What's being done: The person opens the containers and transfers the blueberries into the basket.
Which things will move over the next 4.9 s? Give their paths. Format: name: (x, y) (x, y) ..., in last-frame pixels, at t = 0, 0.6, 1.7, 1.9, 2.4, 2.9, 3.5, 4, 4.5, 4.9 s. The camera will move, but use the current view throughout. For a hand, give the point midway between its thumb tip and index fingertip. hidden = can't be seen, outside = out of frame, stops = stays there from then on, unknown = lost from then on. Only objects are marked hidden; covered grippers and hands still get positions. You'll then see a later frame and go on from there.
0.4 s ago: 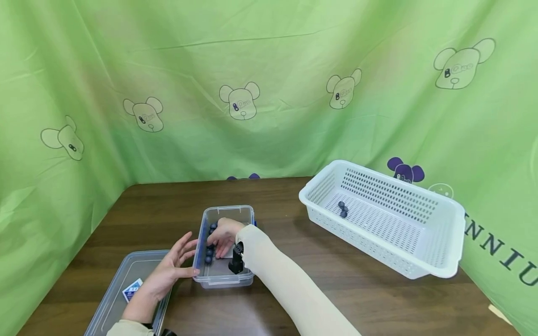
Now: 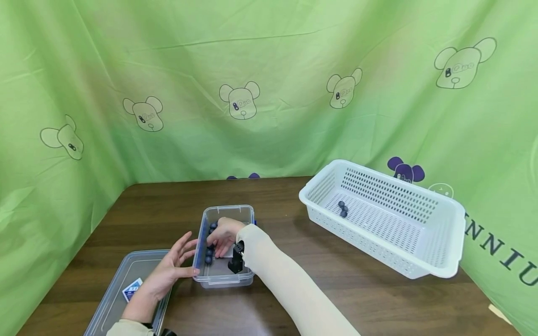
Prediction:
blueberry: (210, 245) (212, 228) (259, 187) (273, 179) (319, 172) (334, 198) (339, 203) hidden hidden hidden
right hand: (225, 246) (228, 233) (276, 186) (290, 178) (336, 171) (349, 199) (351, 209) (343, 189) (312, 168) (277, 185)

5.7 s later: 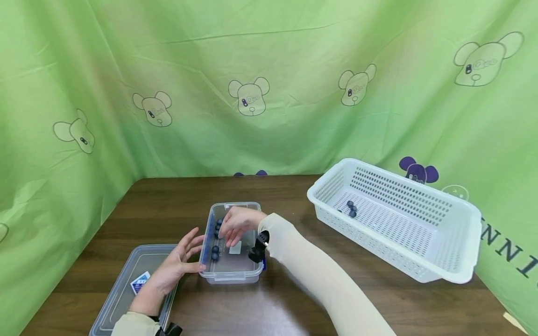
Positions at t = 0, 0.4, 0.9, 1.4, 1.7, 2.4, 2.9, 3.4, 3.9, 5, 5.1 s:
blueberry: (215, 249) (215, 249) (216, 250) (216, 245) (219, 232) (259, 200) (297, 181) (328, 179) (340, 194) hidden hidden
right hand: (234, 237) (229, 248) (230, 249) (231, 244) (234, 232) (273, 197) (312, 179) (343, 178) (354, 193) (352, 194) (347, 186)

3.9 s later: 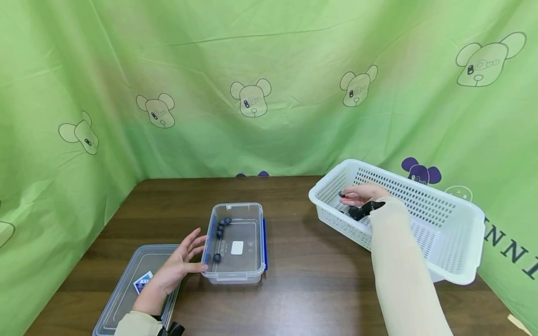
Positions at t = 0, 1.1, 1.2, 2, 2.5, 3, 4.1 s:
blueberry: (342, 195) hidden hidden hidden (348, 211) stops
right hand: (356, 193) (354, 195) (349, 187) (293, 184) (252, 215) (233, 239) (229, 255)

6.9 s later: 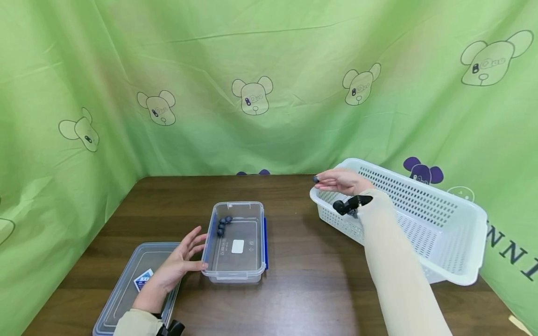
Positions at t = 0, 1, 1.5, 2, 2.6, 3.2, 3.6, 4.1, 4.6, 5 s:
blueberry: (316, 179) (345, 203) (340, 207) stops
right hand: (333, 179) (361, 204) (359, 203) (348, 179) (289, 187) (244, 217) (238, 229) (232, 236) (231, 236) (235, 224)

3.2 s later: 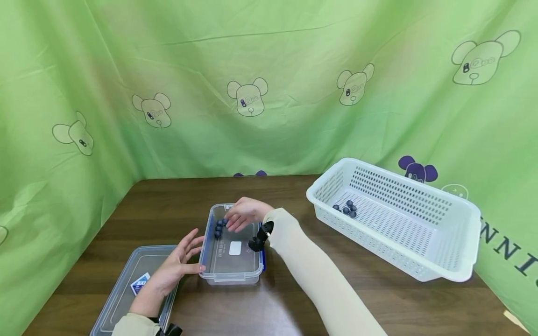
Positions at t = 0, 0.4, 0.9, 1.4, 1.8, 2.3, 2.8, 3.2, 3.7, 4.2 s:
blueberry: (218, 234) (218, 234) (217, 236) (217, 238) (218, 227) (251, 200) (299, 179) (331, 180) (342, 196) (344, 205)
right hand: (241, 218) (235, 230) (229, 237) (228, 237) (232, 225) (263, 199) (313, 177) (344, 178) (355, 194) (357, 204)

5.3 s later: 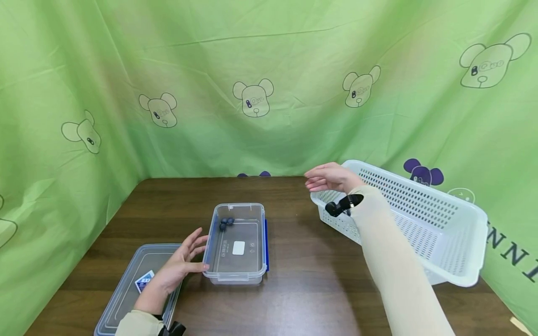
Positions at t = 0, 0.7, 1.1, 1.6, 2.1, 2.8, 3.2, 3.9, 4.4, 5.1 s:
blueberry: (223, 227) (223, 227) (223, 227) (223, 227) (222, 232) (219, 233) (222, 221) (271, 191) (317, 178) (358, 191)
right hand: (320, 177) (259, 210) (245, 220) (238, 226) (236, 235) (233, 234) (235, 221) (284, 191) (332, 177) (372, 191)

